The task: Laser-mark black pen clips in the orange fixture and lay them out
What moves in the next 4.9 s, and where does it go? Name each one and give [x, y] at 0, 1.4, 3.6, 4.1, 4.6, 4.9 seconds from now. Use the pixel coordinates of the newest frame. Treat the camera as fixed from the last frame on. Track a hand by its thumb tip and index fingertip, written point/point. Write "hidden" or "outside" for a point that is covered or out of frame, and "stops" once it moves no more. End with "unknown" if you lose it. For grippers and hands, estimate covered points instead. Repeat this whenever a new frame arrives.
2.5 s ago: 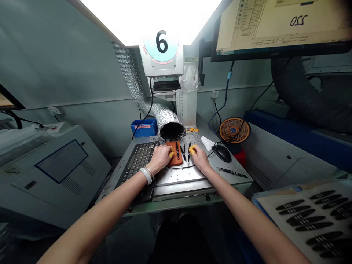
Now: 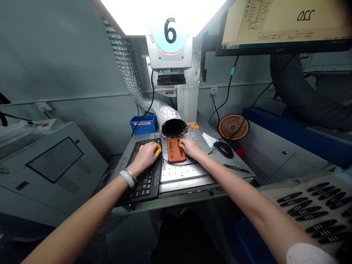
black pen clip: hidden [200, 177] outside stops
left hand: [160, 150]/[157, 152] [189, 191]/[193, 192] unknown
right hand: [181, 144]/[181, 145] [207, 172]/[202, 170] outside outside [336, 213]/[332, 213] [240, 166]/[238, 166]

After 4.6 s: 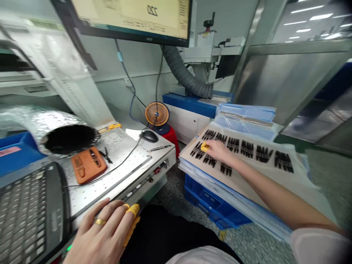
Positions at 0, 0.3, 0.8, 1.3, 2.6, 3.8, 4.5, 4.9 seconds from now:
black pen clip: [95, 158] [95, 158] [95, 158] [95, 158] [95, 158] [95, 158] [95, 158] [88, 169]
black pen clip: [107, 153] [107, 153] [107, 153] [108, 156] [115, 150] [104, 158] [103, 157] [98, 160]
left hand: [122, 222]/[131, 217] [113, 226]/[117, 227] [85, 241]/[92, 242] [89, 238]/[93, 239] [79, 197]/[77, 200] [77, 171]/[76, 174] [80, 167]/[78, 169] [81, 163]/[80, 166]
right hand: [206, 148]/[205, 149] [156, 151]/[155, 152] [104, 157]/[109, 157] [105, 155]/[108, 155] [115, 149]/[114, 148] [106, 155]/[105, 156] [107, 154]/[105, 156] [100, 156]/[99, 158]

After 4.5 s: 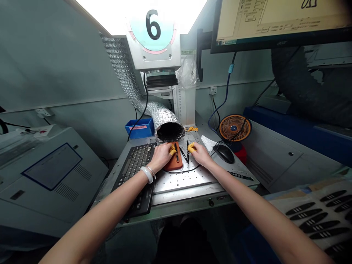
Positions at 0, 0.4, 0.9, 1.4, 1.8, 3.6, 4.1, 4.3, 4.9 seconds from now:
black pen clip: [177, 153] [177, 155] [163, 160] hidden hidden outside outside stops
black pen clip: [188, 150] [183, 151] [177, 155] stops
left hand: [174, 151]/[172, 151] [175, 148]/[173, 150] [163, 155]/[161, 157] [146, 153]/[147, 154] [144, 152]/[146, 151] unknown
right hand: [191, 149]/[189, 150] [186, 149]/[185, 149] [178, 150]/[179, 150] [179, 153]/[177, 152] [182, 153]/[180, 150] outside outside outside [224, 172]/[221, 170]

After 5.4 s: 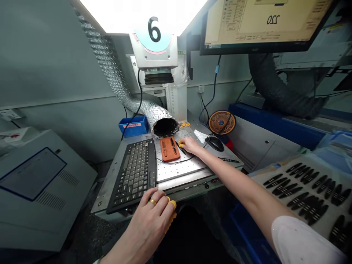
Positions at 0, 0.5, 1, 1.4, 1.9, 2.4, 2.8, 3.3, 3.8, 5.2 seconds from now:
left hand: [171, 209]/[172, 212] [173, 205]/[175, 209] [177, 179]/[175, 178] [166, 160]/[165, 161] [165, 153]/[164, 155] [167, 149]/[166, 151] [168, 147]/[167, 149] [169, 146]/[168, 146] [168, 146]/[166, 146] [171, 141]/[170, 143]

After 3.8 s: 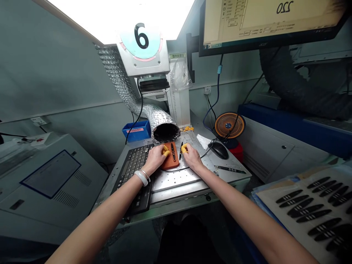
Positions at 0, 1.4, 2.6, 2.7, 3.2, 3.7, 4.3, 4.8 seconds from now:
black pen clip: [173, 153] [174, 153] hidden hidden hidden hidden hidden [198, 196]
black pen clip: [181, 151] [179, 150] [173, 154] [173, 154] [173, 154] [174, 154] [174, 150] [174, 150]
left hand: [167, 152]/[166, 153] [171, 147]/[170, 149] [152, 156]/[152, 158] [152, 156]/[151, 158] [150, 158]/[148, 160] [140, 155]/[141, 156] [145, 153]/[147, 153] [186, 211]/[191, 217]
right hand: [185, 149]/[182, 150] [182, 148]/[180, 148] [175, 149]/[174, 149] [175, 150]/[175, 150] [174, 150]/[175, 150] [174, 153]/[173, 151] [182, 151]/[180, 149] [207, 192]/[204, 189]

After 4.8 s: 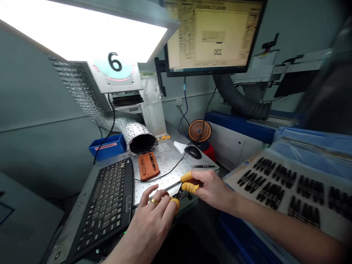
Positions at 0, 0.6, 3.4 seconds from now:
black pen clip: [179, 193] [340, 234] hidden
left hand: [170, 208]/[175, 213] outside/[242, 258] unknown
right hand: [185, 188]/[183, 186] outside/[350, 217] unknown

